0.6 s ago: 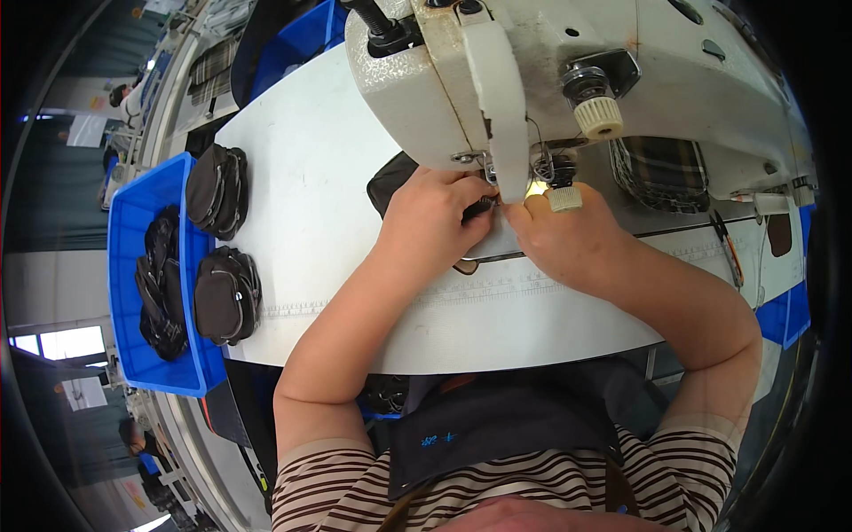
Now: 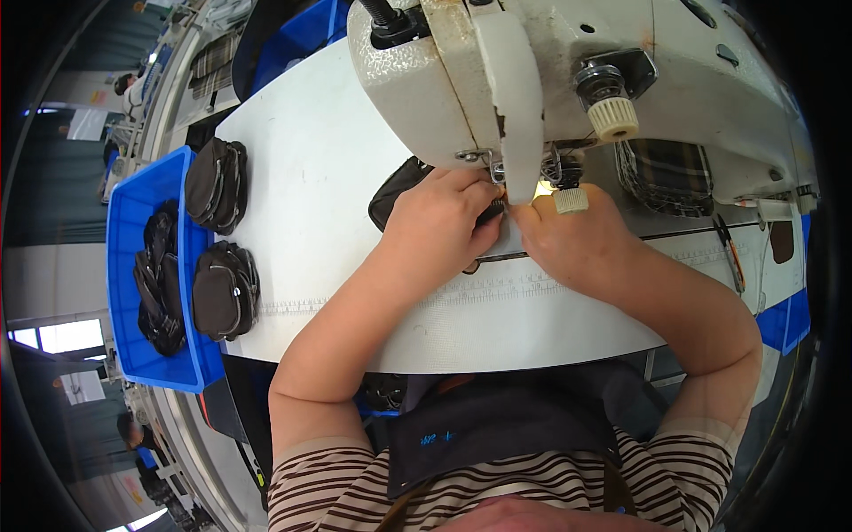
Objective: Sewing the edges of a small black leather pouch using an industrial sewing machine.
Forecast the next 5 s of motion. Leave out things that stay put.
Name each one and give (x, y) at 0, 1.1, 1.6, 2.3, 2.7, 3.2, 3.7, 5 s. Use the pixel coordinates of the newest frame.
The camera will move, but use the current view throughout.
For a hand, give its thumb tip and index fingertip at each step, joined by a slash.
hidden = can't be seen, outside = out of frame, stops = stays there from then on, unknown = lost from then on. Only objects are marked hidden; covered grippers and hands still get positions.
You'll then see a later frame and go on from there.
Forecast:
small black leather pouch: (430, 202) (449, 219) (450, 224) (463, 233) (462, 225) (454, 212) (447, 194) (369, 305)
left hand: (492, 220)/(496, 190) (482, 197)/(471, 198) (473, 176)/(473, 162) (468, 219)/(486, 191) (465, 216)/(494, 181) (489, 239)/(501, 211) (484, 210)/(497, 184) (351, 296)/(339, 250)
right hand: (538, 230)/(531, 218) (539, 224)/(529, 215) (517, 230)/(502, 217) (524, 257)/(522, 244) (524, 241)/(524, 231) (529, 245)/(516, 226) (526, 231)/(517, 211) (524, 195)/(513, 180)

